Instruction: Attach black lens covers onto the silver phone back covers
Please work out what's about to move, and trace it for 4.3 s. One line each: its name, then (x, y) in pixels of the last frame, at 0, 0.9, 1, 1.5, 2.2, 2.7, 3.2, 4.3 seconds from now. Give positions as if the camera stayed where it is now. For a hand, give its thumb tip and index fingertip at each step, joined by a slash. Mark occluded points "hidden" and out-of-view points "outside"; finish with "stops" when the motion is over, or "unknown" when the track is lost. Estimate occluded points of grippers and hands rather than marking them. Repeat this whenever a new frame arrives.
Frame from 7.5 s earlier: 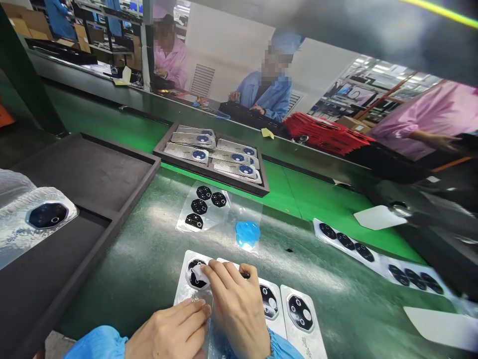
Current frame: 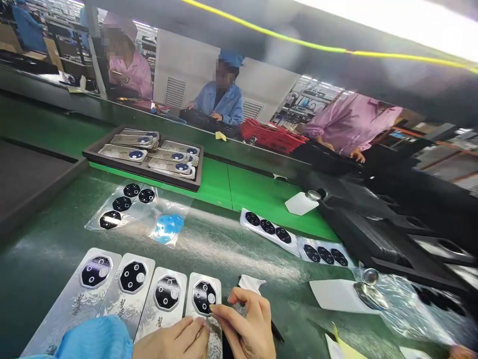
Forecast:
small black putty piece: (209, 314) (207, 305) (207, 303) (208, 304) (206, 304) (210, 304) (199, 294) (201, 295)
left hand: (206, 350)/(209, 341) (207, 357)/(202, 352) stops
right hand: (223, 309)/(213, 308) (224, 302)/(212, 301) (224, 302)/(212, 301) (225, 303)/(211, 301) (225, 303)/(211, 303) (227, 306)/(212, 303) (218, 291)/(204, 292) (218, 292)/(204, 292)

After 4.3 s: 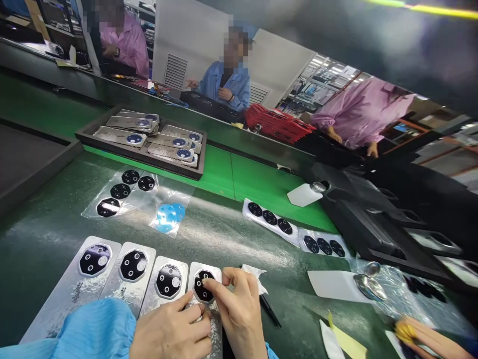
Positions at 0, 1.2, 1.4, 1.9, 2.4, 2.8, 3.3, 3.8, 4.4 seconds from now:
small black putty piece: (203, 283) (172, 295) (170, 291) (167, 289) (166, 290) (168, 289) (166, 291) (162, 279) (163, 279)
left hand: (209, 330)/(201, 337) (166, 349)/(175, 333) (158, 338)/(164, 331) (162, 332)/(160, 334) (163, 330)/(159, 333) (163, 332)/(158, 335) stops
right hand: (220, 281)/(206, 280) (187, 292)/(180, 296) (184, 290)/(174, 292) (187, 289)/(171, 289) (184, 289)/(170, 290) (184, 289)/(170, 286) (182, 290)/(169, 289) (178, 278)/(165, 279) (177, 277)/(164, 278)

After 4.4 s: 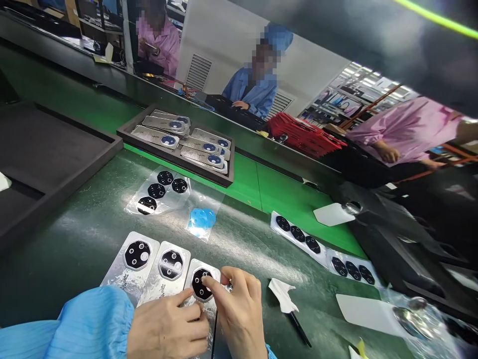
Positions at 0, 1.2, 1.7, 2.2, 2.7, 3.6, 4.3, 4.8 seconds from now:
small black putty piece: (202, 280) (219, 279) (180, 278) (169, 271) (168, 272) (172, 271) (169, 261) (166, 260)
left hand: (203, 332)/(197, 336) (204, 332)/(196, 336) (163, 306)/(170, 301) (160, 308)/(164, 300) stops
right hand: (218, 281)/(203, 280) (230, 279)/(224, 283) (193, 278)/(185, 282) (185, 270)/(171, 271) (185, 271)/(171, 273) (183, 271)/(172, 272) (179, 260)/(169, 261) (178, 262)/(168, 261)

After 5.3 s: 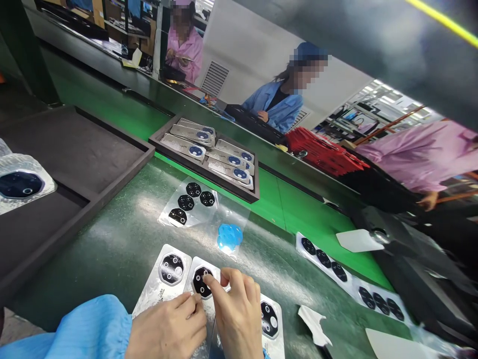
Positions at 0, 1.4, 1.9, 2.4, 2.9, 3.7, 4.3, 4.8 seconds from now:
small black putty piece: (203, 278) hidden (254, 326) (171, 282) (165, 281) (171, 279) (164, 269) (167, 269)
left hand: (199, 327)/(198, 323) (151, 323)/(176, 310) (154, 329)/(172, 306) (161, 330)/(171, 309) (157, 322)/(168, 317) (158, 321)/(167, 318) (159, 319)/(164, 319) (159, 319)/(162, 322)

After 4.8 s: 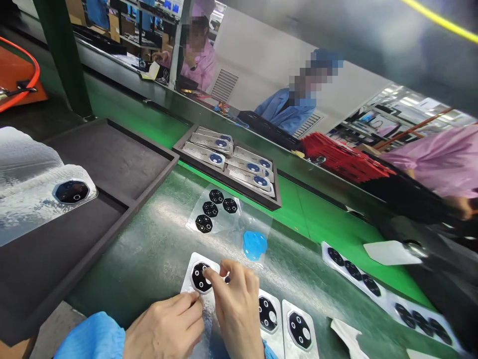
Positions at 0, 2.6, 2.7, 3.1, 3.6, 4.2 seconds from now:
small black putty piece: (204, 273) (308, 266) (312, 268) stops
right hand: (218, 277)/(203, 274) (322, 279)/(314, 264) (327, 290)/(315, 272) (298, 328)/(279, 315) (296, 325)/(277, 318) (291, 326)/(276, 324)

